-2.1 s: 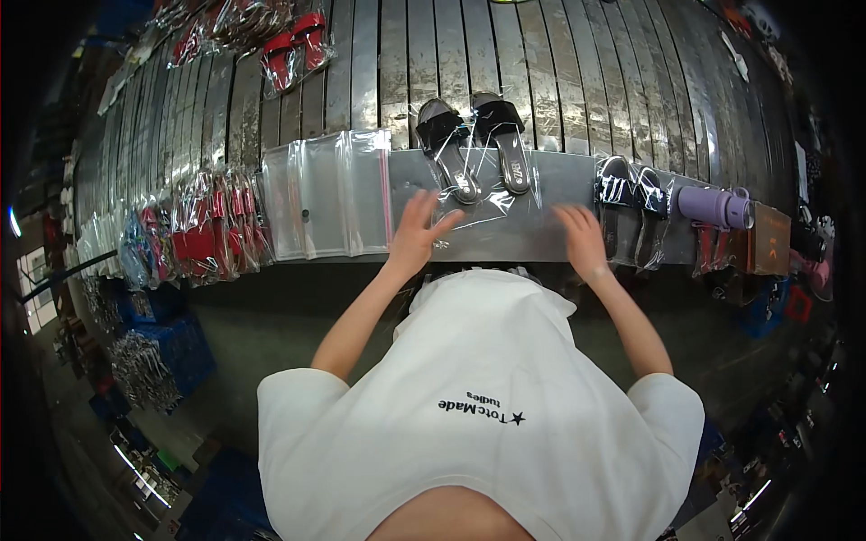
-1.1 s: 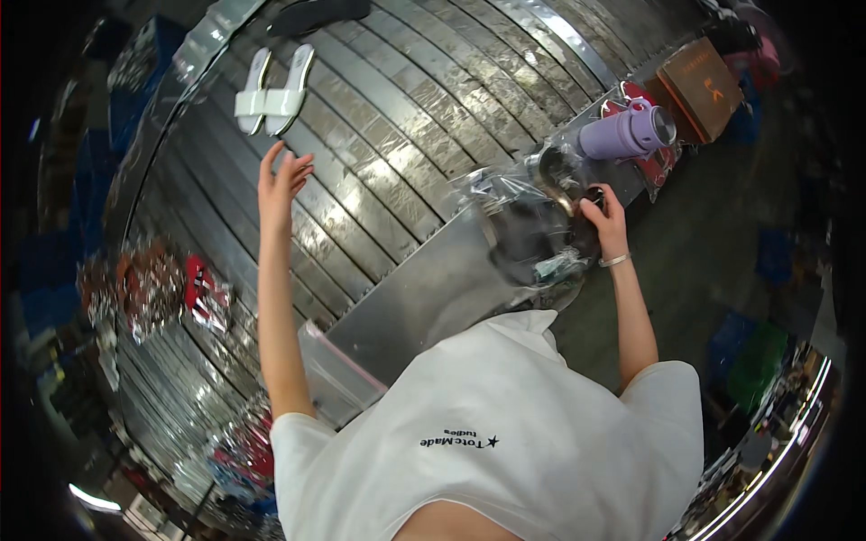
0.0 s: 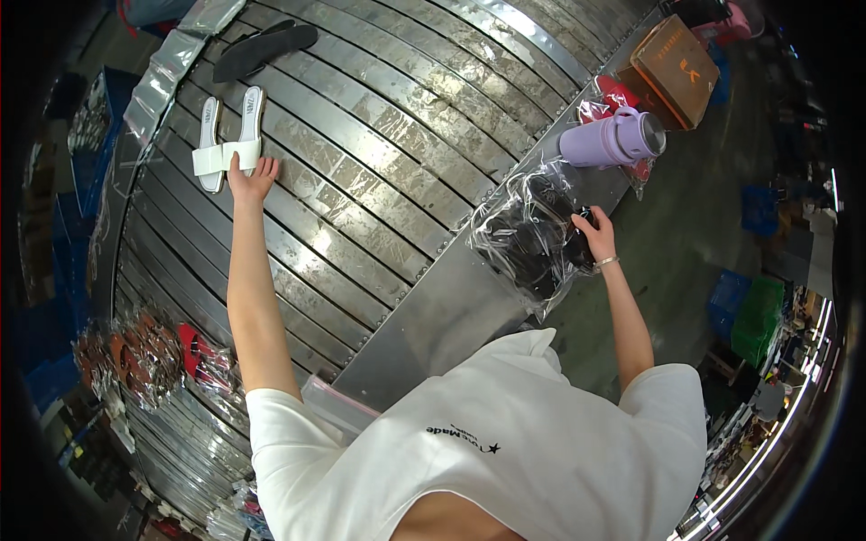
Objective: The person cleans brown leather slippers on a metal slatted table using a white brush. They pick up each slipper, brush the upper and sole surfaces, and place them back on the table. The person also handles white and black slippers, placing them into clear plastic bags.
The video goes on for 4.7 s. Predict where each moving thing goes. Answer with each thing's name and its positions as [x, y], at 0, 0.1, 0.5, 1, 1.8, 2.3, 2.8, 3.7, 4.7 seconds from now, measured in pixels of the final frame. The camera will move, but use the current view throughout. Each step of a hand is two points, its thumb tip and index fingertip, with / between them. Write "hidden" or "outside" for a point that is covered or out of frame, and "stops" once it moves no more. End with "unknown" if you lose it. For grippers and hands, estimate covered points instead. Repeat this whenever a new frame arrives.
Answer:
white slipper pair: [229, 139] [225, 142] [277, 262] [382, 397] [371, 399] [344, 411] [289, 364] [362, 324] [368, 322]
clear plastic bag: hidden hidden hidden hidden [344, 411] [340, 422] [295, 346] [381, 324] [383, 325]
left hand: [237, 150]/[255, 157] [233, 154]/[250, 157] [240, 288]/[237, 279] [358, 429]/[346, 418] [330, 436]/[321, 434] [352, 451]/[339, 444] [413, 423]/[367, 403] [395, 388]/[410, 379] [359, 366]/[373, 371]
right hand: [575, 215]/[582, 217] [577, 215]/[585, 214] [578, 211]/[590, 194] [419, 379]/[419, 373] [399, 406]/[388, 373] [372, 421]/[365, 392] [322, 397]/[329, 363] [419, 393]/[416, 389] [398, 323]/[412, 327]

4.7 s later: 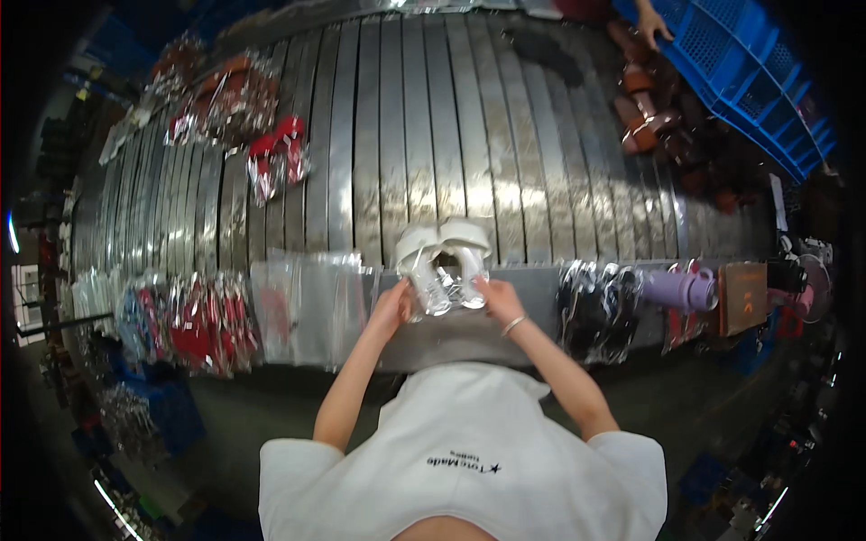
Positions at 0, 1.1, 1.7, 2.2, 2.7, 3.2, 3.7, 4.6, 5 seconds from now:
white slipper pair: [444, 262] [307, 124] [322, 120] stops
clear plastic bag: [444, 277] [307, 131] [323, 127] stops
black slipper pair: [545, 54] [530, 49] [450, 167] [441, 308] [394, 296] [374, 337] [360, 286] [446, 263] [447, 258]
clear plastic bag: hidden hidden hidden hidden [322, 320] [320, 308] [333, 290] [441, 250] [449, 275]
left hand: [404, 282]/[410, 297] [278, 139]/[271, 134] [466, 166]/[436, 155] [381, 303]/[413, 280] [345, 303]/[348, 290] [315, 310]/[313, 302] [350, 342]/[341, 326] [427, 345]/[422, 299] [436, 316]/[439, 310]
right hand: [475, 279]/[476, 293] [551, 71]/[566, 54] [455, 246]/[462, 224] [453, 340]/[448, 332] [427, 333]/[436, 326] [406, 346]/[416, 330] [388, 310]/[396, 301] [468, 297]/[463, 293] [471, 297]/[493, 271]

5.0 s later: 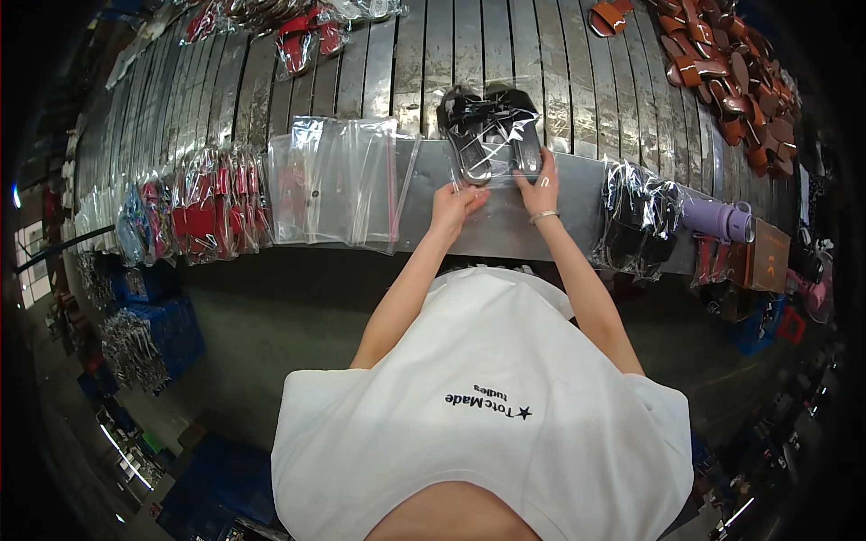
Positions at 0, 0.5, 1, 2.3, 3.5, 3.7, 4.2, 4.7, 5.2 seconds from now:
black slipper pair: [492, 133] [481, 132] [478, 131] [639, 221] stops
clear plastic bag: [492, 151] [481, 165] [478, 148] [634, 229] stops
left hand: [475, 192]/[477, 187] [432, 205]/[445, 209] [436, 207]/[452, 199] [596, 250]/[588, 250] [518, 204]/[510, 222] stops
right hand: [514, 178]/[539, 153] [494, 251]/[496, 244] [536, 210]/[520, 197] [654, 224]/[683, 225] [639, 209]/[663, 205] [640, 208]/[663, 204] unknown

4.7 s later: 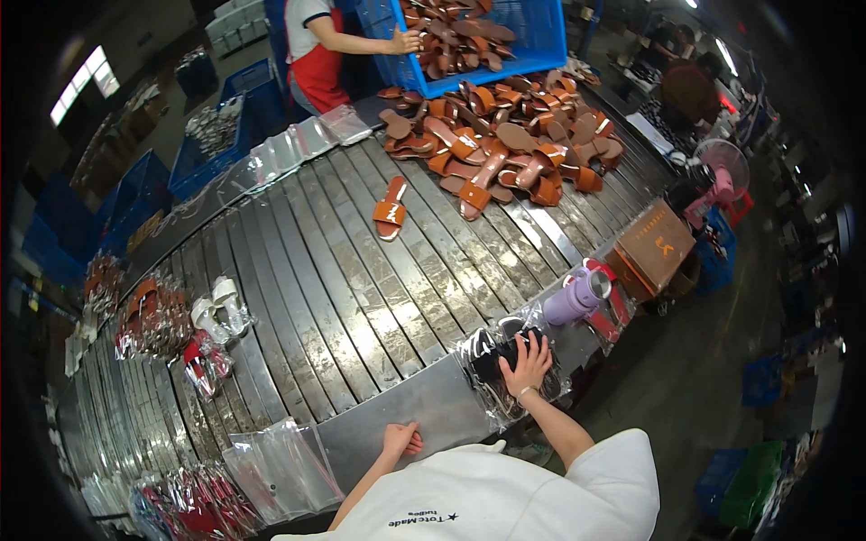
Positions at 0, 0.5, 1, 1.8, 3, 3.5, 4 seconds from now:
brown leather slipper: hidden hidden hidden hidden [551, 238] [479, 276] [373, 317]
left hand: [416, 424]/[418, 439] [419, 423]/[421, 437] [417, 423]/[419, 438] [415, 423]/[416, 438] [417, 427]/[419, 442] [416, 427]/[421, 438] [372, 327]/[347, 319]

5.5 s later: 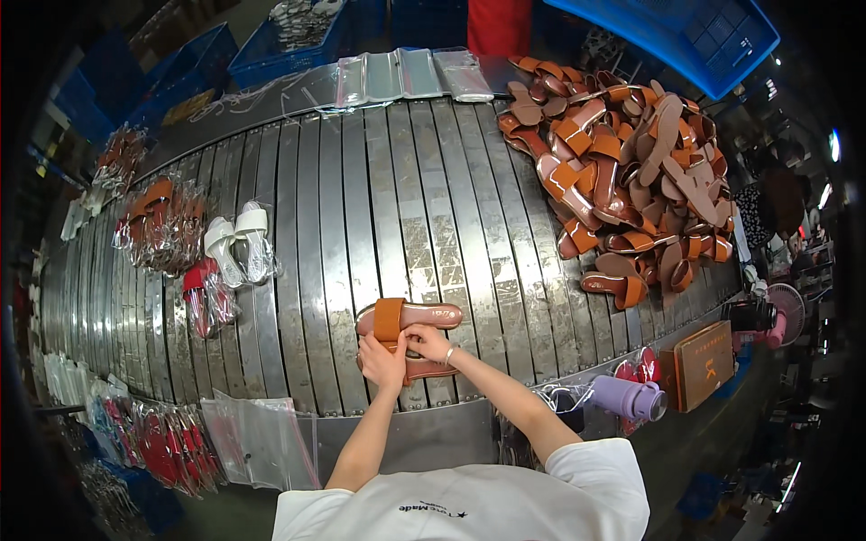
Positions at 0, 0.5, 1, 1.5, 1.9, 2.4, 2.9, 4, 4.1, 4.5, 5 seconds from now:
brown slipper with tan sole: hidden hidden hidden hidden hidden hidden hidden hidden hidden [529, 128] [501, 125]
left hand: [402, 335]/[373, 335] [403, 336]/[374, 334] [407, 334]/[376, 333] [408, 333]/[376, 330] [408, 332]/[376, 332] [404, 335]/[375, 333] [396, 336]/[370, 334] [395, 336]/[369, 335] [394, 339]/[369, 339] [394, 353]/[371, 346] [395, 348]/[372, 343]
right hand: [406, 342]/[401, 335] [411, 347]/[406, 336] [414, 345]/[409, 335] [418, 341]/[413, 331] [415, 343]/[411, 332] [410, 342]/[409, 336] [401, 341]/[403, 336] [483, 211]/[476, 199] [505, 162]/[503, 150] [510, 132]/[512, 100] [506, 163]/[504, 151]

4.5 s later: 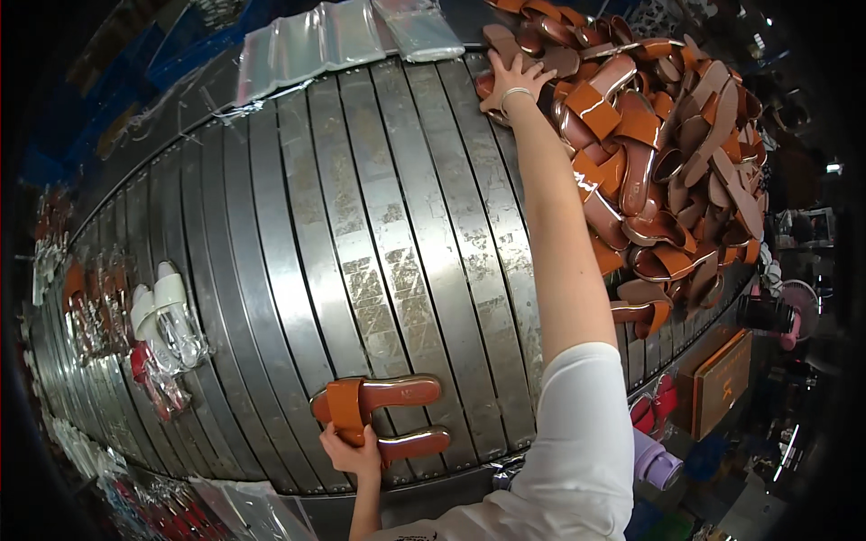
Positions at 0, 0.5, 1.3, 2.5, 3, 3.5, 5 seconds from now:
brown leather slipper: [392, 446] [392, 445] [394, 445] [392, 440] [390, 436] [397, 402] [389, 413]
brown leather slipper: [375, 396] [375, 394] [374, 394] [374, 390] [373, 385] [387, 356] [375, 372]
brown slipper with tan sole: [521, 92] [478, 94] [468, 158] [452, 258] stops
brown leather slipper: hidden [479, 141] [485, 215] [461, 314] stops
brown leather slipper: hidden hidden [528, 129] [512, 211] [497, 267] [531, 379] [531, 379]
left hand: [365, 428]/[336, 424] [366, 424]/[337, 421] [366, 425]/[338, 421] [366, 416]/[337, 417] [363, 410]/[332, 411] [368, 390]/[337, 366] [365, 410]/[342, 384]
right hand: [491, 99]/[492, 52] [489, 149]/[485, 130] [479, 182]/[511, 172] [516, 236]/[519, 217] [509, 277]/[509, 271] [527, 468]/[519, 463] [530, 526]/[533, 516]

